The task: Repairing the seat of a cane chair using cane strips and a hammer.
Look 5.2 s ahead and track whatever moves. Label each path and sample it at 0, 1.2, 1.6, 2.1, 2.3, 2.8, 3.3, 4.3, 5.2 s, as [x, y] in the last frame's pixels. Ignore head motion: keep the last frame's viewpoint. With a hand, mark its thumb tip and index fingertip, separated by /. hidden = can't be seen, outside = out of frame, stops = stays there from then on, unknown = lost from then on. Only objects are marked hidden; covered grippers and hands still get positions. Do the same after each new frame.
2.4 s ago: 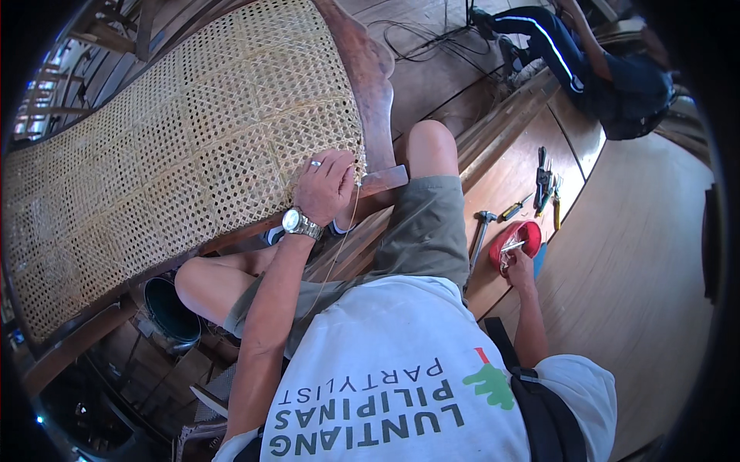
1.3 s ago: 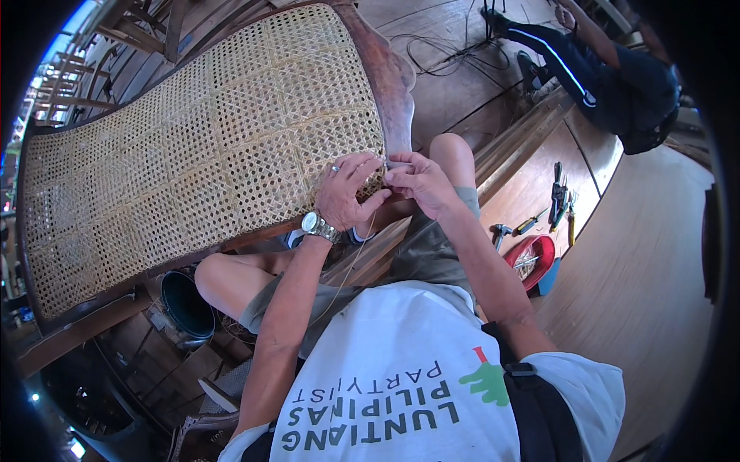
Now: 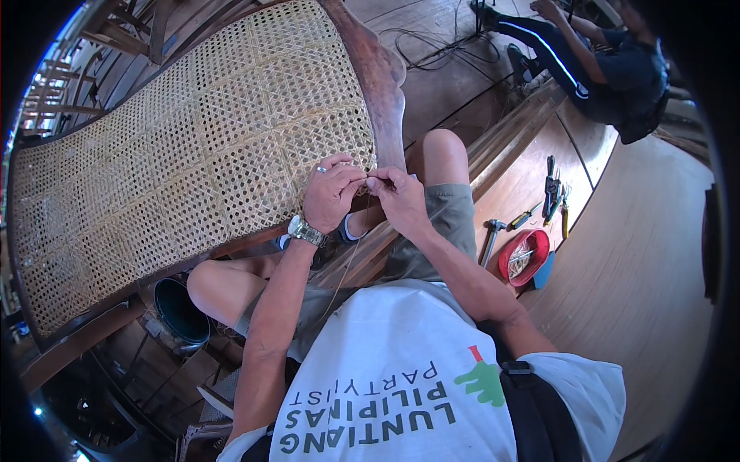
long cane binding strip: [349, 261] [340, 261] [353, 256] [366, 253] [370, 252] [375, 252] [379, 252] [336, 265] [360, 259]
short cane strip: [368, 177] [373, 173] [383, 152] [382, 148] [384, 147] [384, 145] [383, 145] [371, 149] hidden
left hand: [362, 182]/[362, 175] [361, 178]/[366, 168] [379, 191]/[383, 173] [388, 189]/[398, 174] [388, 190]/[395, 179] [387, 192]/[393, 182] [389, 192]/[393, 181] [359, 196]/[370, 182] [369, 195]/[378, 184]
right hand: [369, 181]/[370, 177] [377, 175]/[378, 173] [386, 144]/[386, 146] [382, 145]/[385, 148] [385, 144]/[391, 144] [386, 143]/[391, 144] [381, 144]/[385, 144] [377, 146]/[381, 146] [481, 251]/[488, 256]

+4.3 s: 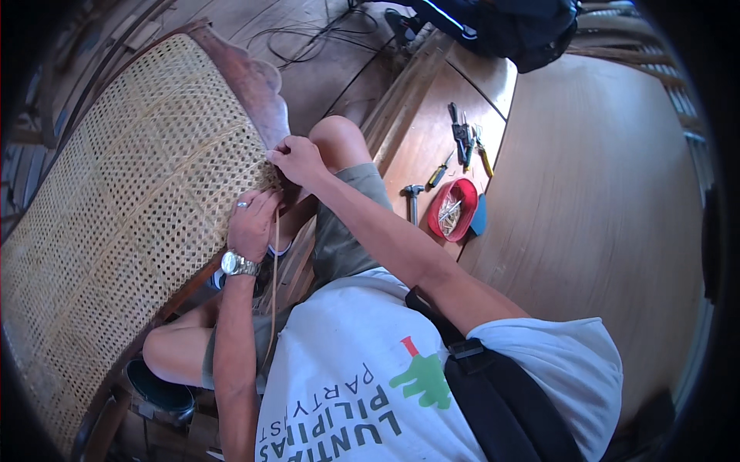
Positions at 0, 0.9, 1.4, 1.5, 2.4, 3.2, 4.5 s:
metal claw hammer: [414, 213] [414, 215] [356, 165] [345, 168] [318, 163] [307, 161] [301, 167]
long cane binding strip: [275, 283] [295, 269] [286, 275] [284, 278] [283, 276] [289, 274] [292, 273]
left hand: [273, 209]/[278, 193] [282, 205]/[287, 191] [279, 206]/[282, 194] [277, 205]/[281, 193] [280, 205]/[283, 195] [282, 203]/[284, 190] [288, 205]/[284, 192]
right hand: [275, 155]/[280, 154] [411, 218]/[420, 219] [355, 191]/[351, 183] [339, 193]/[335, 177] [317, 190]/[311, 164] [319, 186]/[308, 163] [313, 188]/[308, 168]

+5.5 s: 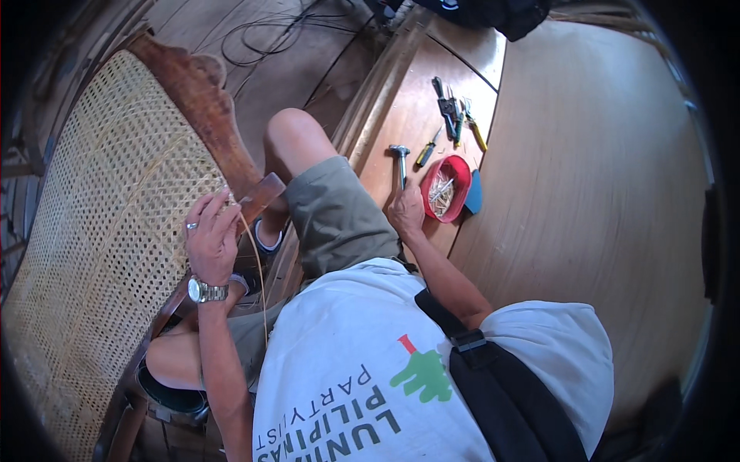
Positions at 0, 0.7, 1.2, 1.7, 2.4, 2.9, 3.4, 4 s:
long cane binding strip: [261, 277] [250, 284] [249, 285] [250, 285] [254, 294] [259, 287] [259, 277] [260, 274]
short cane strip: hidden hidden hidden [446, 185] [240, 175] [234, 187] [234, 193] [235, 200]
left hand: [235, 218]/[234, 206] [220, 212]/[214, 195] [223, 211]/[214, 195] [225, 210]/[213, 194] [253, 221]/[222, 189] [241, 214]/[227, 193] [233, 209]/[229, 202] [232, 209]/[228, 204]
right hand: [398, 185]/[403, 179] [442, 177]/[444, 174] [445, 179]/[447, 175] [452, 182]/[452, 174] [243, 183]/[240, 163] [237, 200]/[230, 183] [236, 201]/[234, 188] [239, 203]/[241, 201]

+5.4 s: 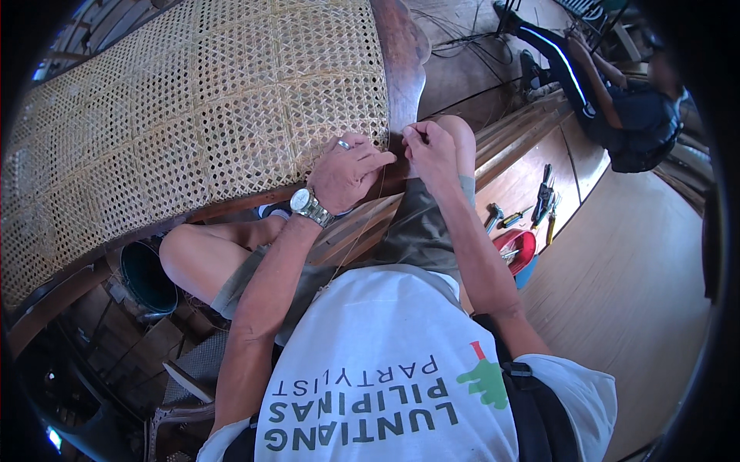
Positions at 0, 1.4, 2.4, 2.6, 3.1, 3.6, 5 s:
metal claw hammer: [489, 224] [489, 224] [489, 224] [489, 224] [482, 235] [486, 234] [425, 161]
long cane binding strip: [362, 225] [360, 234] [352, 244] [352, 235] [361, 231] [349, 235] [345, 236]
short cane strip: [400, 134] [391, 127] [383, 131] [377, 131] hidden hidden hidden
left hand: [380, 172]/[389, 159] [391, 183]/[396, 172] [381, 180]/[390, 169] [376, 178]/[387, 165] [369, 173]/[384, 164] [373, 176]/[382, 163] [373, 169]/[381, 160]
right hand: [405, 129]/[403, 132] [391, 126]/[398, 126] [380, 130]/[390, 132] [373, 132]/[383, 131] [479, 218]/[489, 214] [482, 228]/[479, 238] [425, 185]/[426, 160]

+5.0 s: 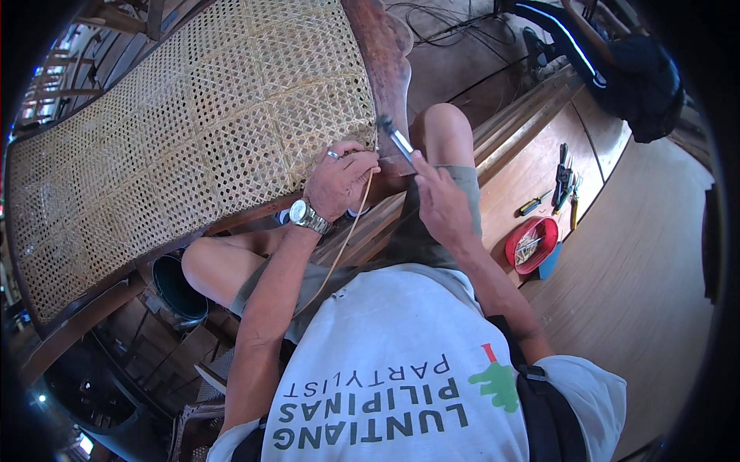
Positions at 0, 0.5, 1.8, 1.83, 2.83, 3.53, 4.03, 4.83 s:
metal claw hammer: [410, 156] [445, 161] [500, 219] stops
short cane strip: hidden hidden [527, 227] [528, 224] [399, 157] [391, 157] [380, 158] [377, 158]
left hand: [369, 169]/[375, 160] [374, 173]/[374, 160] [365, 172]/[363, 149] [365, 172]/[363, 149] [383, 183]/[374, 138] [377, 184]/[381, 157] [371, 167]/[372, 159] [370, 168]/[369, 158]
right hand: [424, 180]/[421, 154] [446, 170]/[452, 146] [521, 231]/[529, 227] [521, 230]/[529, 227] [405, 161]/[406, 142] [382, 168]/[383, 149] [384, 165]/[383, 152] [381, 162]/[382, 151]

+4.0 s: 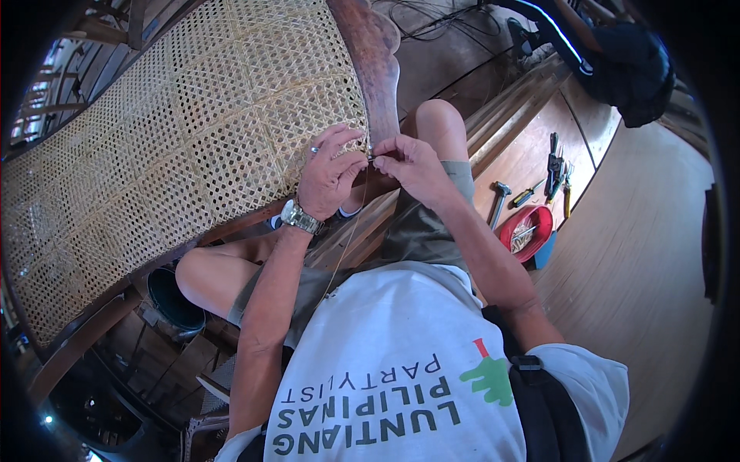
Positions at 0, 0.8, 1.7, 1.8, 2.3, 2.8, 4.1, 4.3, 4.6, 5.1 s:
long cane binding strip: [350, 233] [352, 233] [355, 231] [356, 229] [366, 229] [361, 234] [356, 233] [355, 231] [369, 221] [371, 225]
short cane strip: [372, 157] [370, 157] [369, 154] [373, 149] [378, 136] [379, 134] [385, 129] [388, 134] [377, 134] [375, 152]
left hand: [364, 166]/[365, 159] [363, 167]/[361, 157] [360, 160]/[362, 152] [360, 159]/[362, 148] [372, 180]/[382, 165] [379, 182]/[389, 166] [381, 182]/[387, 171] [380, 179]/[388, 167] [369, 166]/[364, 141] [364, 165]/[367, 152]
right hand: [377, 163]/[375, 151] [373, 160]/[374, 150] [375, 157]/[377, 153] [382, 148]/[385, 145] [382, 132]/[386, 133] [378, 135]/[383, 134] [391, 128]/[397, 129] [394, 128]/[398, 129] [390, 134]/[392, 134] [376, 156]/[376, 159]

